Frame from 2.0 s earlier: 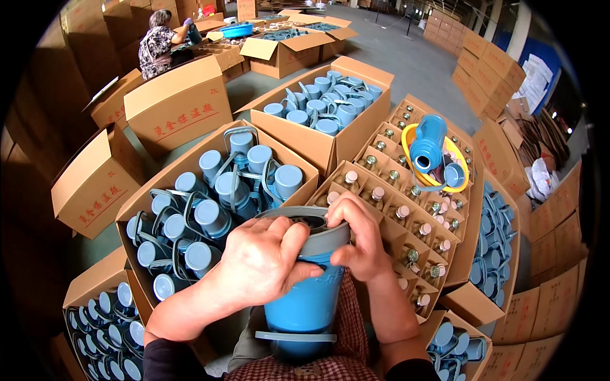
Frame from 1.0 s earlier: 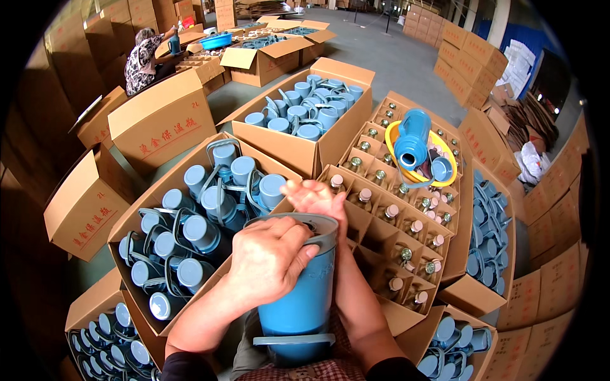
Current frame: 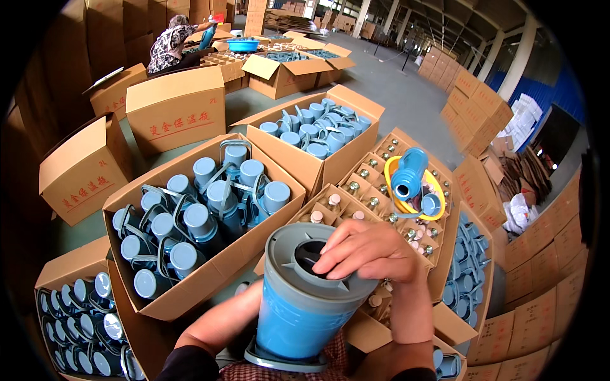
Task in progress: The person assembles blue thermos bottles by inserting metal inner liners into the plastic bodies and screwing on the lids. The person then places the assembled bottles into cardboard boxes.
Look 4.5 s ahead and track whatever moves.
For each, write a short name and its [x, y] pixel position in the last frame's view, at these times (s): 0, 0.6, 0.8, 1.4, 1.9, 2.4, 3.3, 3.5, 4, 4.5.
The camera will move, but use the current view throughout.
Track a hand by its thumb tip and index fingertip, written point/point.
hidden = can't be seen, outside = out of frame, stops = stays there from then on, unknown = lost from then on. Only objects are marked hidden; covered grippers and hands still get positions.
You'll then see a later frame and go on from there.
blue thermos body: [303, 310] [287, 337] [286, 345] [287, 295] [246, 278] [224, 211] [213, 245] [215, 239] [215, 231] [220, 235]
blue thermos body: [224, 203] [224, 203] [224, 203] [224, 203] [224, 203] [224, 203] [224, 203] [223, 197] [226, 193] [300, 235]
grey round screw lid: [316, 261] [292, 303] [297, 308] [300, 225] [208, 213] hidden hidden hidden hidden hidden
left hand: [308, 233]/[325, 245] [316, 255]/[332, 266] [308, 262]/[324, 272] [253, 284]/[260, 285] [227, 282]/[222, 268] [213, 241]/[209, 220] [189, 221]/[188, 218] [216, 190]/[206, 184] [222, 174]/[213, 178] [241, 350]/[251, 335]
right hand: [365, 276]/[338, 278] [320, 307]/[295, 311] [303, 303]/[304, 288] [359, 256]/[355, 239] [313, 364]/[328, 347] [254, 176]/[269, 159] [205, 238]/[214, 240] [195, 252]/[206, 253] [210, 252]/[209, 248] [357, 182]/[330, 176]

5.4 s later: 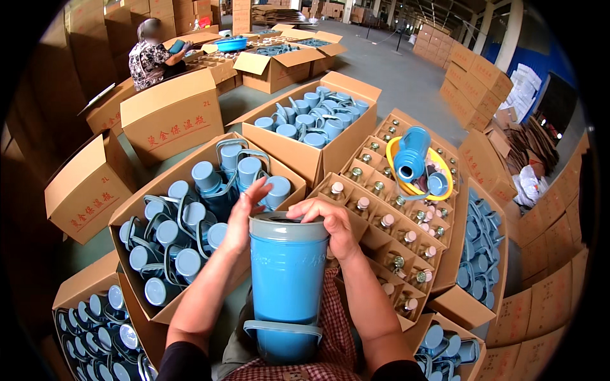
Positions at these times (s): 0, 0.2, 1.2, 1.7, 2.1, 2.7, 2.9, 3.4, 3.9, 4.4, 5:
blue thermos body: [287, 284] [297, 270] [297, 270] [297, 270] [297, 270] [302, 274] [301, 275] [300, 280] [299, 289] [304, 291] [301, 275]
grey round screw lid: [290, 225] [294, 221] [284, 196] [234, 156] [226, 186] [310, 216] [311, 219] [308, 226] [321, 226] [329, 225] [311, 224]
shiny silver inner liner: hidden hidden [353, 205] [312, 152] [308, 219] hidden hidden hidden hidden hidden hidden
left hand: [242, 193]/[265, 179] [199, 220]/[253, 172] [286, 206]/[308, 206] [298, 123]/[315, 119] [259, 182]/[277, 189] [291, 228]/[303, 207] [283, 223]/[299, 212] [297, 275]/[297, 223] [326, 254]/[318, 220] [345, 238]/[329, 229] [288, 225]/[281, 222]
right hand: [326, 215]/[302, 216] [324, 203]/[317, 197] [361, 201]/[370, 166] [382, 117]/[377, 96] [339, 197]/[317, 194] [362, 199]/[333, 192] [365, 214]/[344, 215] [342, 254]/[332, 220] [374, 201]/[338, 176] [367, 204]/[325, 184] [380, 213]/[342, 193]

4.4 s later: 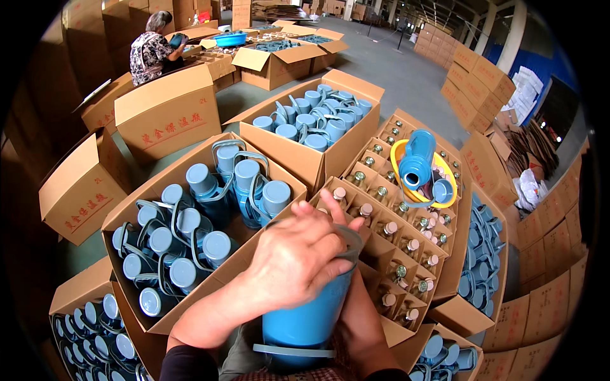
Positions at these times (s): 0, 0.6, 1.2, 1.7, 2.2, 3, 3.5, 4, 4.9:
blue thermos body: [303, 316] [300, 302] [303, 318] [298, 314] [322, 328] [274, 298] [256, 258] [231, 222] [241, 230]
grey round screw lid: [329, 243] [309, 244] [330, 246] [317, 254] [348, 284] [237, 230] [207, 207] hidden hidden
left hand: [348, 264]/[330, 252] [285, 252]/[277, 246] [346, 270]/[332, 258] [302, 276]/[302, 266] [311, 268]/[327, 278] [252, 322]/[250, 307] [237, 271]/[233, 252] [217, 238]/[214, 241] [218, 212]/[218, 213]
right hand: [370, 219]/[324, 194] [386, 232]/[343, 208] [376, 219]/[319, 210] [374, 236]/[324, 251] [351, 280]/[343, 260] [338, 380]/[330, 361] [301, 325]/[313, 303] [225, 221]/[226, 198] [282, 186]/[293, 178]

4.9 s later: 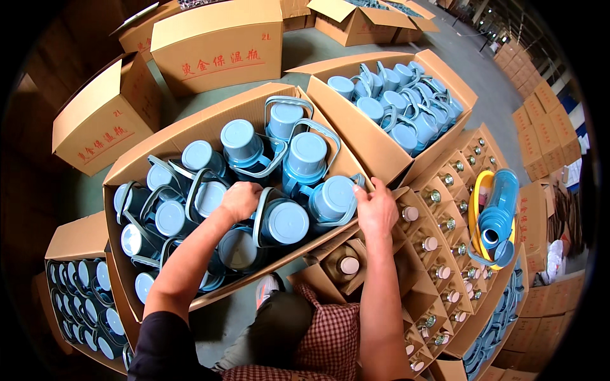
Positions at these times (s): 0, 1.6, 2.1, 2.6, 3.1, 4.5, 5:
blue thermos body: [284, 223] [287, 223] [287, 228] [288, 234] [289, 241] stops
blue thermos body: [334, 200] [331, 198] [368, 340] [303, 313] [327, 354] outside outside
grey round screw lid: hidden hidden hidden [290, 183] [397, 261] [290, 214] [317, 235]
left hand: [262, 192]/[261, 191] [284, 226]/[283, 227] [252, 209]/[278, 212] [290, 269]/[308, 265] [317, 306]/[327, 301] [264, 209]/[286, 206] [425, 302]/[440, 276]
right hand: [357, 189]/[373, 181] [335, 189]/[354, 172] [416, 330]/[450, 257] outside outside [347, 263]/[347, 242] outside

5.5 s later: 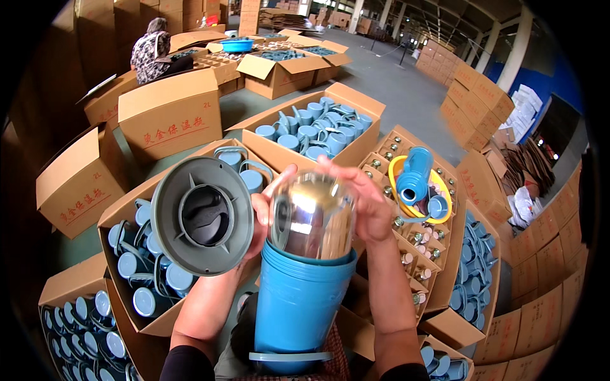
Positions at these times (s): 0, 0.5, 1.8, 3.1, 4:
blue thermos body: [299, 305] [299, 305] [296, 320] stops
grey round screw lid: [203, 215] [246, 189] [307, 254] [297, 245] [325, 254]
shiny silver inner liner: [313, 217] [303, 260] hidden hidden hidden
left hand: [253, 216]/[266, 224] [214, 198]/[216, 181] [308, 288]/[299, 259] [348, 276]/[338, 254] [340, 275]/[325, 263]
right hand: [356, 198]/[329, 169] [338, 220]/[321, 202] [367, 240]/[332, 237] [373, 222]/[313, 200] [340, 222]/[320, 231]

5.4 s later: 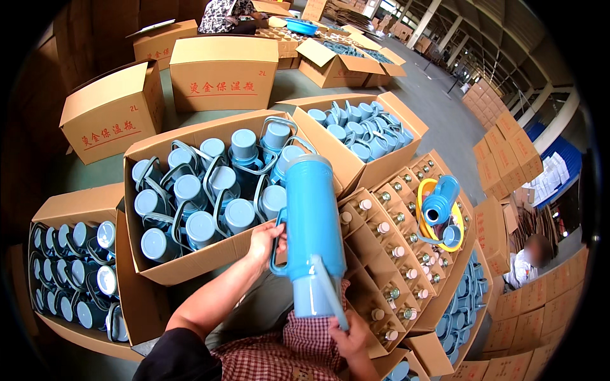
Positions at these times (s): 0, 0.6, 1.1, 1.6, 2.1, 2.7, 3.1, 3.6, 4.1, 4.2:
blue thermos body: [314, 233] [313, 169] [307, 195] [308, 189] [312, 184] [312, 184] [312, 184] hidden hidden hidden
blue thermos body: [245, 152] [245, 152] [242, 154] [265, 132] [314, 256] [326, 289] [328, 253] stops
grey round screw lid: hidden hidden hidden hidden [337, 190] [345, 238] [346, 197] [302, 184] [307, 143] [299, 132]
shiny silver inner liner: hidden hidden hidden hidden hidden hidden hidden [332, 221] [370, 168] [371, 167]
left hand: [282, 226]/[284, 229] [278, 151]/[273, 156] [263, 177]/[258, 166] [254, 106]/[249, 105] [291, 321]/[293, 312] [298, 221]/[305, 207] [337, 191]/[327, 186] [286, 168]/[297, 175] [338, 174]/[352, 180] [344, 162]/[355, 168]
right hand: [328, 325]/[336, 319] [341, 148]/[337, 147] [317, 187]/[318, 185] [325, 181]/[329, 173] [371, 181]/[348, 180] [387, 226]/[367, 220] [303, 193]/[301, 187] [333, 226]/[336, 211] [367, 219]/[360, 188] [410, 204]/[411, 166]

